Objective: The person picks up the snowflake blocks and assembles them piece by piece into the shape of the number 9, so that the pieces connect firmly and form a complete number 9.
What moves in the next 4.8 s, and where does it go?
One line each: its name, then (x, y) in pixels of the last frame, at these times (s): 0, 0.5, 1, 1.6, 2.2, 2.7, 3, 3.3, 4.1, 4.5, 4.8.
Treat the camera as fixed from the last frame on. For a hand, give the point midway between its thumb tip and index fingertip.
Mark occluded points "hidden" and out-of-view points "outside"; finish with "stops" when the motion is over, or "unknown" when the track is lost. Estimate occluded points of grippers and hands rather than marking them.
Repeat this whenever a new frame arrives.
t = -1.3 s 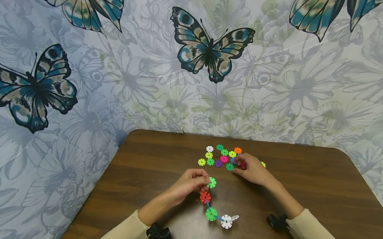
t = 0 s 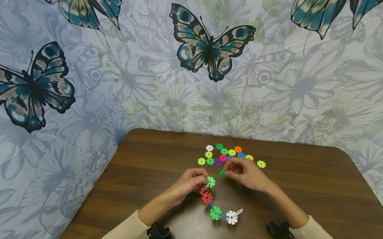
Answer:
dark green snowflake block: (223, 173) (218, 178) stops
pink snowflake block: (245, 164) (245, 164) (245, 164) (245, 164) (245, 164) (245, 164) (245, 164) (245, 164) (238, 167) (227, 174) (226, 176)
right hand: (220, 173) (216, 178) (215, 178) (215, 180) (215, 183) (216, 178) (228, 167) (238, 164) (234, 165) (224, 171) (221, 172)

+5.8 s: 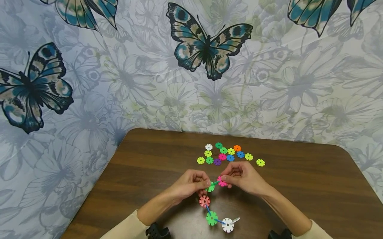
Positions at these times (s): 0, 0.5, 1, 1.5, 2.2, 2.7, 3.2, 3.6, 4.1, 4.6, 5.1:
multicolored chain of snowflake blocks: (205, 201) (202, 201) (204, 201) (205, 202) (209, 209) (206, 213) (202, 213) (201, 214) (209, 212) (207, 213) (214, 217)
dark green snowflake block: (215, 183) (214, 183) (214, 183) (216, 181) (211, 185) (207, 187) (204, 188) (204, 189) (208, 187) (207, 187) (209, 192)
pink snowflake block: (222, 181) (221, 180) (221, 179) (222, 177) (216, 179) (211, 181) (209, 182) (208, 183) (212, 181) (212, 182) (212, 185)
blue snowflake block: (230, 158) (230, 158) (230, 158) (230, 158) (230, 158) (230, 158) (228, 157) (226, 161) (218, 175) (218, 179) (217, 180)
left hand: (206, 186) (203, 184) (204, 184) (204, 184) (209, 178) (204, 182) (201, 181) (201, 182) (205, 180) (205, 181) (207, 183)
right hand: (217, 178) (217, 177) (215, 179) (214, 177) (216, 177) (230, 158) (224, 157) (223, 160) (218, 176) (217, 182) (215, 180)

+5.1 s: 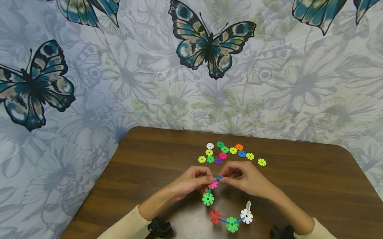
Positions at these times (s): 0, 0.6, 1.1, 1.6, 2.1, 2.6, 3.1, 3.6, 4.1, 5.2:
multicolored chain of snowflake blocks: (215, 216) (210, 217) (208, 215) (208, 213) (209, 212) (210, 210) (216, 215) (216, 223) (210, 227) (215, 222)
dark green snowflake block: (211, 191) (207, 191) (205, 190) (205, 189) (204, 188) (206, 187) (207, 193) (203, 201) (198, 203) (201, 199)
pink snowflake block: (214, 185) (211, 186) (208, 184) (209, 184) (209, 182) (209, 181) (207, 185) (203, 192) (198, 195) (200, 191)
blue snowflake block: (218, 179) (217, 181) (214, 179) (214, 177) (214, 176) (215, 176) (213, 181) (208, 186) (203, 189) (204, 184)
purple snowflake block: (218, 161) (218, 161) (217, 165) (221, 175) (220, 174) (220, 174) (219, 175) (213, 181) (209, 183) (210, 179)
pink snowflake block: (223, 155) (223, 155) (223, 155) (223, 155) (223, 155) (223, 155) (223, 155) (223, 155) (222, 155) (218, 177)
right hand: (216, 179) (213, 161) (214, 162) (217, 171) (217, 172) (217, 172) (219, 173) (219, 168) (217, 156) (217, 177)

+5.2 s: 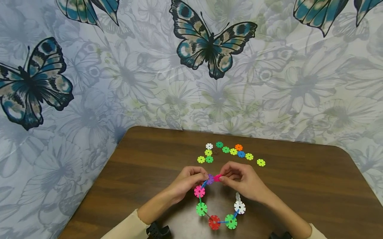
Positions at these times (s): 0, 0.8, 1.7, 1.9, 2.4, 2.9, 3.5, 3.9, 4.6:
multicolored chain of snowflake blocks: (214, 222) (221, 224) (215, 224) (216, 225) (217, 222) (218, 224) (219, 220) (221, 216) (225, 212)
blue snowflake block: (241, 154) (241, 154) (241, 154) (241, 155) (228, 170) (224, 180) (221, 179) (219, 174) (219, 172)
right hand: (216, 178) (216, 179) (235, 154) (236, 155) (224, 166) (220, 174) (215, 175) (217, 169) (222, 180)

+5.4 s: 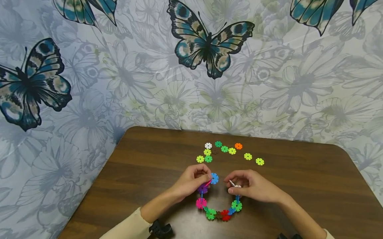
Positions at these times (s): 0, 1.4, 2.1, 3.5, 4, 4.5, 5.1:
multicolored chain of snowflake blocks: (225, 215) (212, 221) (225, 218) (227, 222) (231, 225) stops
dark green snowflake block: (206, 209) (196, 208) (206, 214) (207, 219) stops
pink snowflake block: (201, 203) (193, 200) (201, 209) (201, 212) stops
blue snowflake block: (202, 196) (194, 193) (201, 200) stops
yellow snowflake block: (248, 156) (229, 172) (218, 180) stops
yellow snowflake block: (260, 161) (260, 161) (260, 161) (260, 161) (259, 166) (251, 172) (232, 177)
right hand: (223, 187) (226, 171) (217, 182) (251, 161) (252, 167) (248, 169) (229, 176)

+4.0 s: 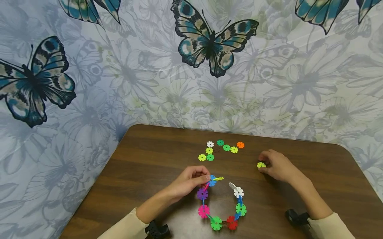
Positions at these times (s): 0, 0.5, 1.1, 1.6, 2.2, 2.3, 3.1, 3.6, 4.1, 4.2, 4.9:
multicolored chain of snowflake blocks: (232, 223) (233, 223) (233, 225) (231, 226) (229, 228) (231, 225) (229, 215) (227, 215) (227, 216) (230, 217) (234, 225)
dark green snowflake block: (210, 218) (210, 217) (209, 217) (208, 219) (207, 220) (209, 218) (208, 213) (205, 212) (205, 213) (209, 217) (211, 229)
pink snowflake block: (204, 212) (204, 210) (203, 211) (202, 211) (201, 212) (202, 211) (202, 207) (199, 206) (200, 207) (202, 213) (204, 226)
blue snowflake block: (203, 202) (203, 201) (202, 201) (201, 202) (202, 203) (202, 202) (200, 198) (198, 197) (198, 200) (199, 205) (200, 216)
purple snowflake block: (202, 194) (202, 192) (201, 192) (201, 193) (202, 194) (201, 193) (199, 189) (197, 189) (197, 192) (198, 197) (199, 208)
pink snowflake block: (206, 187) (206, 185) (206, 185) (205, 186) (207, 187) (206, 186) (202, 182) (200, 182) (201, 186) (202, 190) (201, 200)
blue snowflake block: (212, 181) (211, 179) (212, 179) (211, 180) (213, 182) (212, 181) (207, 176) (205, 176) (207, 179) (206, 185) (204, 193)
yellow snowflake block: (219, 179) (218, 176) (219, 177) (218, 178) (219, 181) (218, 180) (213, 173) (211, 175) (212, 178) (211, 180) (211, 187)
yellow snowflake block: (261, 165) (253, 171) (234, 176) (228, 177) (226, 180) (225, 180) (220, 171) (219, 173) (220, 176) (219, 177) (218, 183)
left hand: (205, 179) (205, 177) (205, 178) (205, 179) (206, 180) (206, 180) (200, 174) (199, 175) (201, 177) (204, 178) (213, 184)
right hand: (254, 166) (250, 168) (231, 174) (224, 175) (221, 179) (220, 179) (223, 181) (225, 182) (224, 183) (224, 184) (223, 189)

